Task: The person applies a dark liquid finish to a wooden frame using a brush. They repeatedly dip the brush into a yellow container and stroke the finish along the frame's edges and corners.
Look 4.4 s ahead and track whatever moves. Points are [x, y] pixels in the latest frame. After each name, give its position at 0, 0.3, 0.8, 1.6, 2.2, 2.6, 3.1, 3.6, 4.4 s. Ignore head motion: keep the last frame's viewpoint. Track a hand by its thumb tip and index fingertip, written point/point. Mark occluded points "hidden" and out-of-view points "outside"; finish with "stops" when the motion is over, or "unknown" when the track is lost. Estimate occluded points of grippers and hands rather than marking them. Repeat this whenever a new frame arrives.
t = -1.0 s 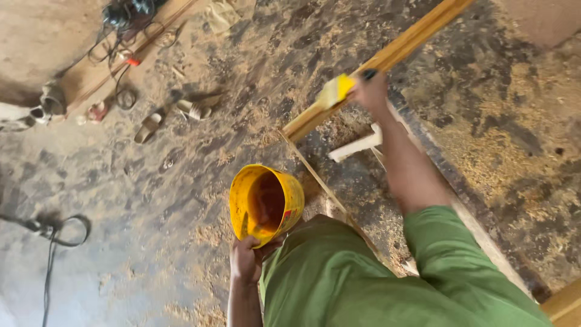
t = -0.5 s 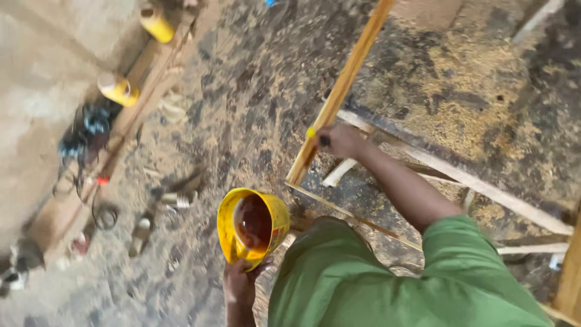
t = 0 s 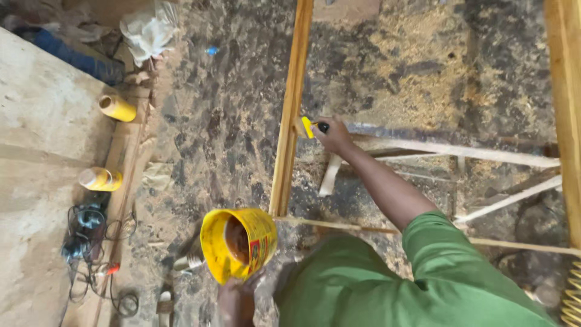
yellow plastic bucket: [238, 244] [230, 222] [182, 184] [186, 70] outside outside outside outside outside
yellow paintbrush with black handle tip: [310, 127] [300, 132] [267, 150] [292, 83] [304, 16] outside outside outside outside
left hand: [237, 283]/[242, 262] [223, 250]/[236, 239] [162, 210]/[175, 199] [163, 81]/[178, 79] outside outside outside outside outside
right hand: [313, 131]/[314, 125] [305, 131]/[305, 129] [268, 149]/[272, 150] [300, 71]/[305, 85] [314, 5]/[315, 20] outside outside outside outside

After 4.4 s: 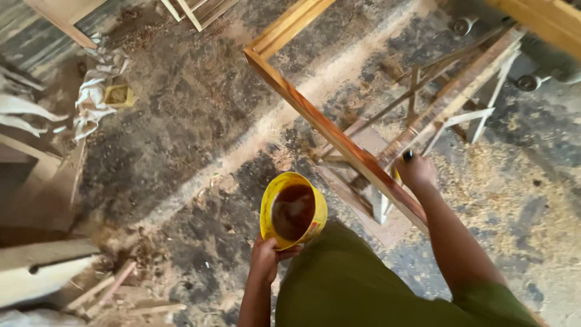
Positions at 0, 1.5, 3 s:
yellow plastic bucket: [293, 211] [235, 36] [177, 18]
yellow paintbrush with black handle tip: [400, 167] [324, 27] outside
left hand: [277, 240]/[285, 228] [214, 45]/[225, 45] [166, 34]/[158, 23]
right hand: [395, 158]/[408, 162] [324, 36]/[328, 34] outside

